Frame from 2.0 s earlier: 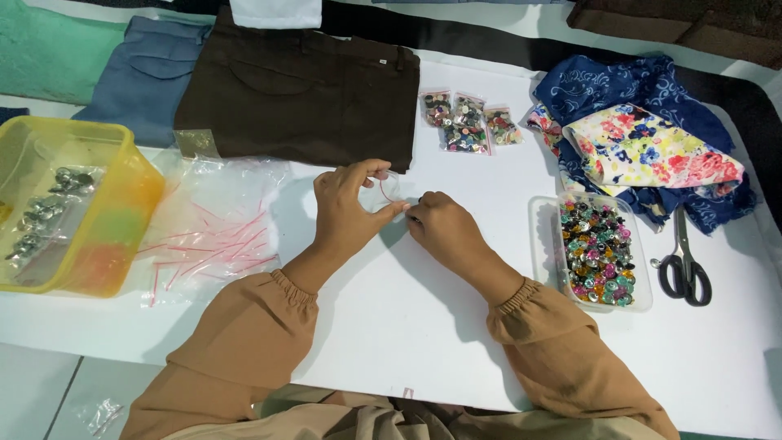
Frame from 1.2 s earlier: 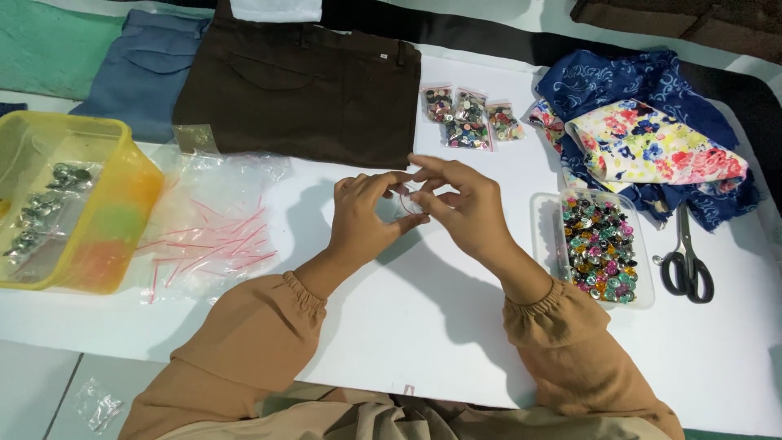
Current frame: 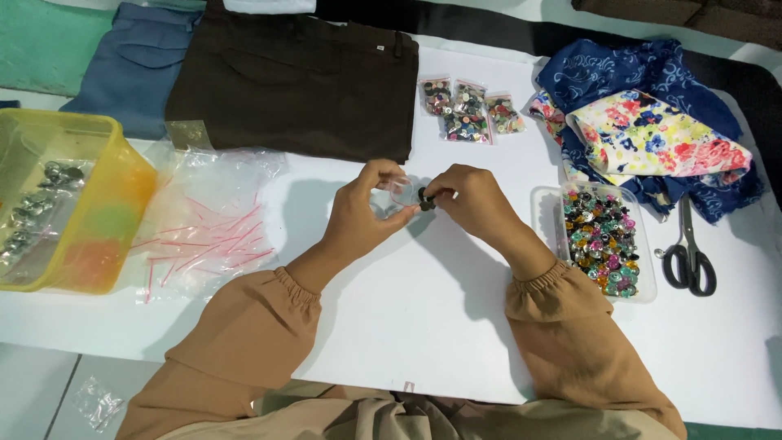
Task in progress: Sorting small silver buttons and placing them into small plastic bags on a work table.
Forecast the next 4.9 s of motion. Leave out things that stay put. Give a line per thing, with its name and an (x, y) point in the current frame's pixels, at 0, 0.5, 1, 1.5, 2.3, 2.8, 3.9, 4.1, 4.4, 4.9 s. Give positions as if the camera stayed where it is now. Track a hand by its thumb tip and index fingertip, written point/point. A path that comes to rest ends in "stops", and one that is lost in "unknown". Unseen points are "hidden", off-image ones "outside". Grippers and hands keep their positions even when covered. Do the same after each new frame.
small dark-backed silver button: hidden hidden hidden hidden hidden (435, 194) (414, 181) (403, 186) (410, 212) (410, 212)
left hand: (417, 209)/(400, 178) (412, 207)/(403, 171) (413, 207)/(400, 169) (413, 206)/(401, 169) (417, 210)/(406, 170) (409, 201)/(395, 163) (419, 210)/(407, 175) (421, 213)/(408, 176) (413, 204)/(400, 169) (405, 200)/(393, 167)
right hand: (441, 195)/(428, 187) (434, 205)/(429, 201) (423, 213)/(416, 201) (423, 209)/(415, 200) (421, 188)/(413, 177) (441, 182)/(428, 166) (419, 187)/(419, 172) (408, 194)/(406, 178) (423, 181)/(420, 166) (424, 197)/(415, 190)

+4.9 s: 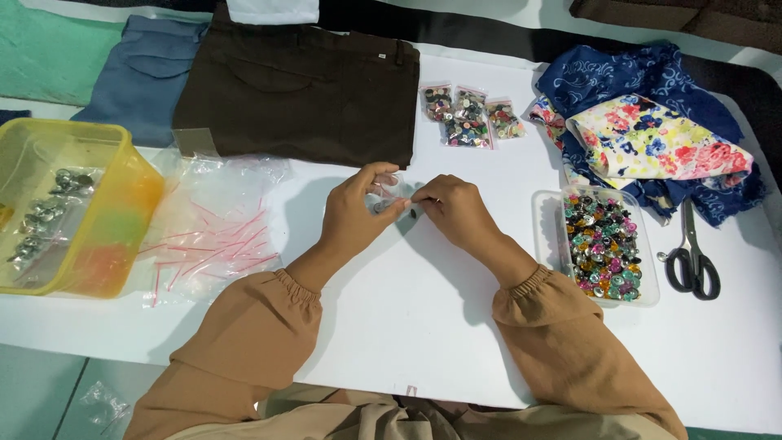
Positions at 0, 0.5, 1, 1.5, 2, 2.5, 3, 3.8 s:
small clear zip bag with red seal: (384, 196) (380, 194) (396, 202) (395, 205) (406, 215) (415, 212) (384, 231) (44, 258)
small dark-backed silver button: (413, 214) (407, 216) (412, 178) hidden hidden hidden hidden hidden
left hand: (407, 205)/(394, 172) (403, 201)/(391, 167) (416, 213)/(405, 175) (415, 213)/(407, 177) (417, 236)/(407, 213) (416, 231)/(418, 215) (391, 201)/(400, 208) (60, 277)/(32, 249)
right hand: (426, 202)/(416, 195) (414, 213)/(403, 209) (418, 184)/(415, 174) (404, 204)/(407, 190) (419, 204)/(413, 177) (429, 195)/(425, 176) (405, 203)/(404, 183) (73, 236)/(58, 227)

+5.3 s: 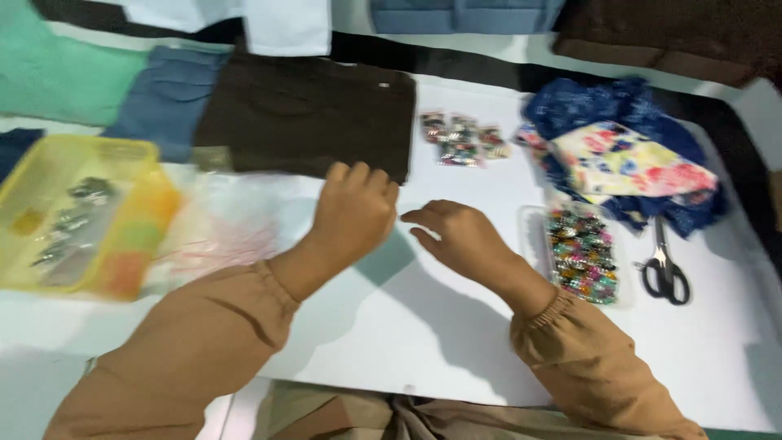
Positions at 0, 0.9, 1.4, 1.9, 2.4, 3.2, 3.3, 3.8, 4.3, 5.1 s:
small dark-backed silver button: hidden hidden hidden (579, 253) (533, 232) (419, 211) stops
small dark-backed silver button: hidden hidden hidden (590, 250) (559, 233) (426, 214) stops
left hand: (386, 200)/(387, 198) (571, 245)/(565, 241) (576, 267)/(574, 256) (578, 252)/(580, 249) (530, 230)/(535, 226) (412, 213)/(412, 209) (413, 213)/(413, 204) (507, 223)/(517, 211) (558, 247)/(561, 240) (570, 245)/(568, 244)
right hand: (414, 228)/(405, 217) (597, 257)/(589, 240) (592, 272)/(587, 251) (597, 257)/(590, 244) (563, 239)/(563, 227) (433, 214)/(428, 206) (435, 216)/(430, 206) (539, 219)/(534, 204) (607, 252)/(601, 241) (599, 259)/(597, 247)

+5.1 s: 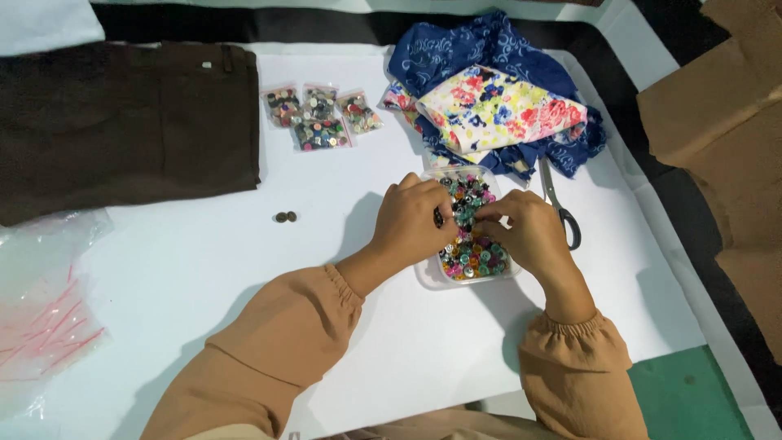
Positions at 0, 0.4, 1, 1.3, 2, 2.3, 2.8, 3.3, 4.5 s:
small dark-backed silver button: hidden (460, 227) (449, 209) (356, 227) (276, 231) (278, 229) stops
small dark-backed silver button: hidden (474, 223) (457, 215) (376, 238) (285, 228) (285, 228) (304, 226) stops
left hand: (447, 221)/(443, 220) (453, 224)/(450, 218) (448, 211)/(447, 201) (353, 232)/(355, 223) (261, 235)/(261, 221) (266, 234)/(266, 212) (419, 234)/(429, 213) (468, 211)/(469, 189) (450, 195)/(461, 187)
right hand: (480, 227)/(476, 214) (479, 222)/(474, 214) (459, 216)/(458, 225) (377, 241)/(373, 250) (291, 229)/(287, 231) (291, 231)/(290, 228) (500, 177)/(492, 173) (478, 192)/(483, 186) (479, 190)/(478, 185)

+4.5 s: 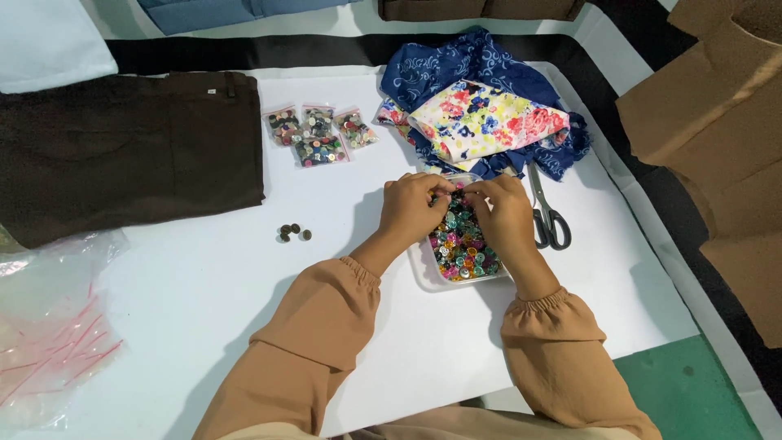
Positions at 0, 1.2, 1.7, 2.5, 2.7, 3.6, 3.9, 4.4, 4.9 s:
left hand: (442, 200)/(451, 192) (447, 197)/(454, 185) (444, 208)/(450, 197) (451, 195)/(459, 185) (456, 196)/(461, 188) (438, 201)/(445, 193) (438, 219)/(442, 210) (438, 245)/(437, 239) (445, 238)/(438, 233)
right hand: (470, 195)/(467, 190) (472, 191)/(468, 184) (466, 210)/(457, 198) (460, 205)/(459, 194) (457, 206)/(460, 198) (458, 211)/(459, 200) (463, 207)/(458, 191) (449, 246)/(450, 228) (455, 229)/(452, 213)

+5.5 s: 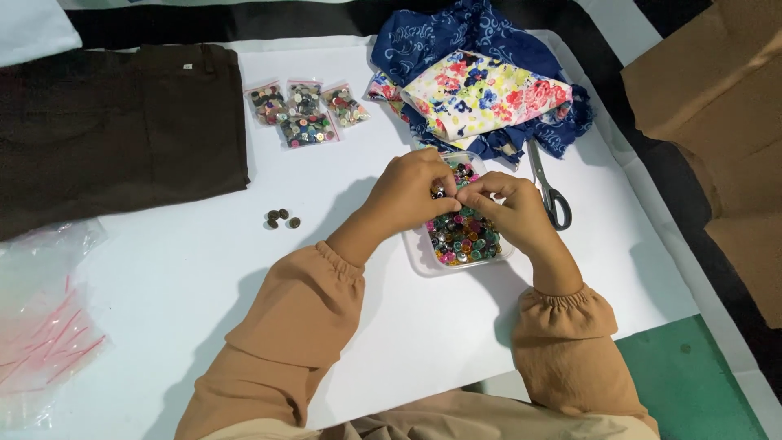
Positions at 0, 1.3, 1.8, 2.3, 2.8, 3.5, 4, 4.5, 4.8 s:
small dark-backed silver button: hidden (443, 211) (432, 206) (263, 236) (269, 242) (277, 240) stops
small dark-backed silver button: hidden (452, 220) (454, 197) (325, 259) (287, 240) (298, 233) stops
left hand: (453, 204)/(446, 199) (437, 211)/(438, 208) (429, 209)/(427, 201) (257, 240)/(259, 235) (264, 247)/(267, 238) (430, 245)/(433, 236) (449, 226)/(450, 207) (449, 219)/(451, 214) (447, 220)/(449, 214)
right hand: (459, 199)/(457, 195) (459, 227)/(457, 215) (460, 196)/(455, 190) (333, 254)/(327, 253) (296, 238)/(294, 231) (460, 221)/(455, 215) (460, 220)/(455, 209) (507, 203)/(494, 195) (502, 207)/(495, 197)

